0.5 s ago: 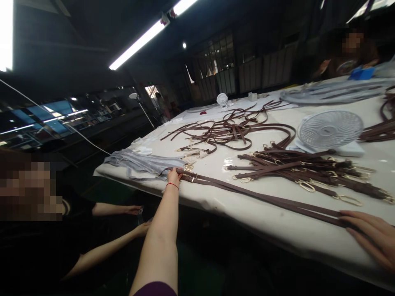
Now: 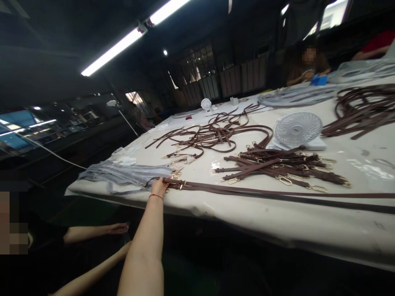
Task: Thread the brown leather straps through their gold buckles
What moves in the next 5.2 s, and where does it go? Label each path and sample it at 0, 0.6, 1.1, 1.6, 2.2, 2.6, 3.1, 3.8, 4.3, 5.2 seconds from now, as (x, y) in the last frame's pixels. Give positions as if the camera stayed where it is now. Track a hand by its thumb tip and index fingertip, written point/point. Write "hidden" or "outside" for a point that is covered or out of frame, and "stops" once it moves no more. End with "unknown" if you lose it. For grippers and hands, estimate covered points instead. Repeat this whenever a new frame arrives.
brown leather strap with gold buckle and clasps: (272, 193) (287, 191) stops
long brown leather strap with gold clasp: hidden hidden (227, 149) (253, 170) (287, 231) (258, 227) (215, 199) (254, 216) (301, 267) (329, 253)
left hand: (164, 178)/(164, 177) (204, 167)/(205, 167) (223, 153)/(226, 151) (265, 172)/(262, 172) (272, 241)/(253, 236) (224, 213)/(216, 225) (232, 199)/(236, 205) (221, 184)/(224, 189) (229, 184)/(234, 192) (261, 177)/(263, 177)

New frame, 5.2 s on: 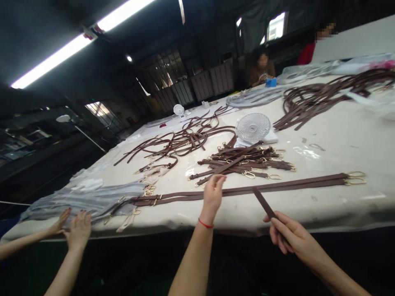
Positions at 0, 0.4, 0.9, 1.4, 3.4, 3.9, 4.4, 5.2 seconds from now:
long brown leather strap with gold clasp: (281, 234) (278, 237) (273, 244) (259, 244) (262, 238) (269, 238) (260, 240) (252, 233)
short brown strap with gold buckle: hidden (217, 171) (205, 161) (205, 179) (223, 194) (224, 193) (226, 193) (219, 198)
left hand: (224, 179)/(227, 178) (208, 178)/(207, 177) (192, 153)/(191, 153) (208, 191)/(213, 188) (239, 202)/(241, 201) (239, 203)/(241, 202) (241, 204)/(242, 206) (233, 207)/(233, 204)
right hand: (269, 218)/(263, 221) (272, 230)/(264, 236) (265, 236)/(259, 244) (251, 236)/(249, 245) (265, 234)/(260, 245) (271, 240)/(265, 245) (256, 237)/(254, 238) (253, 238)/(256, 250)

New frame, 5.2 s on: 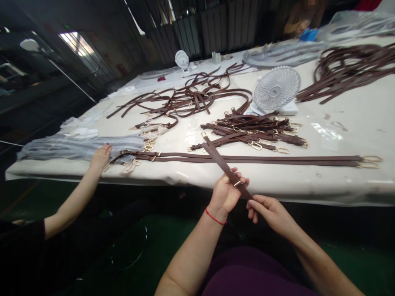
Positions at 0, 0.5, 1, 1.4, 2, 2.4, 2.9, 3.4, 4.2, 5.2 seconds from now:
long brown leather strap with gold clasp: (249, 197) (259, 204) (249, 205) (251, 206) (253, 207) (274, 214) (275, 212) (274, 214) (271, 212) (270, 212)
short brown strap with gold buckle: (221, 163) (223, 162) (222, 160) (223, 160) (225, 162) (227, 173) (233, 174) (220, 165) (232, 167) (231, 166)
left hand: (234, 173)/(235, 170) (246, 181)/(241, 168) (250, 184)/(245, 168) (245, 185)/(245, 170) (244, 182)/(244, 172) (228, 168)/(229, 167) (263, 193)/(263, 190) (237, 172)/(242, 172) (250, 184)/(254, 189) (249, 197)/(251, 196)
right hand: (249, 201)/(249, 211) (257, 183)/(252, 174) (236, 173)/(241, 176) (238, 175)/(242, 178) (247, 154)/(241, 162) (247, 180)/(248, 187) (255, 165)/(253, 167) (259, 187)/(269, 199) (251, 178)/(246, 172) (237, 175)/(240, 182)

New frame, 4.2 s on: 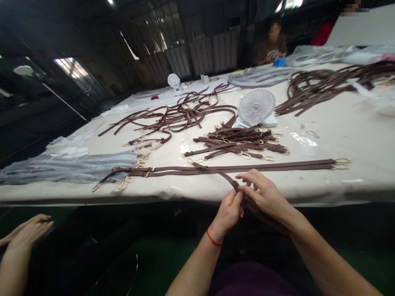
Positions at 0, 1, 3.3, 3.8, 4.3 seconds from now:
long brown leather strap with gold clasp: (265, 219) (262, 220) (235, 163) (234, 155) (233, 158)
short brown strap with gold buckle: (226, 178) (225, 176) (112, 153) (151, 156) (121, 172)
left hand: (242, 192)/(247, 197) (242, 205)/(244, 204) (114, 151)/(112, 148) unknown
right hand: (242, 186)/(238, 181) (229, 185)/(233, 191) unknown

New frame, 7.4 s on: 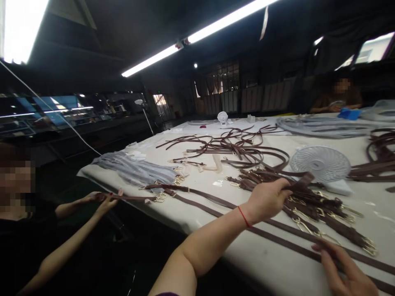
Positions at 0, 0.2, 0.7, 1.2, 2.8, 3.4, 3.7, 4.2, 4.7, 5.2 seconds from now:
long brown leather strap with gold clasp: (293, 185) (309, 176) (243, 183) (254, 227) (260, 235) outside outside outside outside outside
short brown strap with gold buckle: hidden hidden hidden hidden hidden hidden hidden (257, 188) (243, 174) (238, 175)
left hand: (293, 195)/(293, 196) (324, 203)/(316, 202) (238, 163)/(237, 166) (260, 206)/(260, 209) (243, 184)/(247, 190) (312, 267)/(333, 290) (313, 271)/outside (245, 184)/(248, 182) (237, 172)/(230, 175) (236, 170)/(236, 164)
right hand: (322, 255)/(319, 241) (300, 239)/(307, 215) (281, 286)/(264, 273) (281, 288)/(267, 269) outside outside outside outside outside outside

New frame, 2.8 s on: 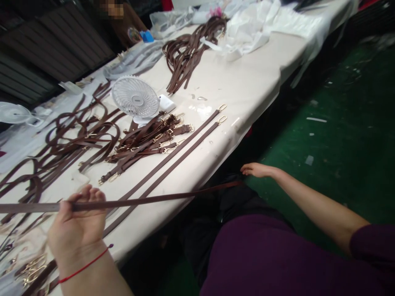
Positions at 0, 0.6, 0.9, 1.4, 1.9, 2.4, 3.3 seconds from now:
long brown leather strap with gold clasp: (142, 201) (184, 192) (178, 193) (194, 184) (195, 191) (191, 199) (198, 201)
short brown strap with gold buckle: hidden hidden hidden (125, 165) (77, 179) (52, 196) (126, 209)
left hand: (66, 197)/(72, 201) (162, 186)/(177, 181) (164, 186)/(182, 182) (111, 176)/(112, 171) (66, 186)/(63, 196) (37, 196)/(24, 191) (147, 206)/(145, 202)
right hand: (245, 174)/(242, 174) (191, 193)/(197, 200) (183, 198)/(188, 198) (191, 184)/(193, 186) (190, 192)/(194, 194) (187, 202)/(194, 205) (194, 202)/(196, 201)

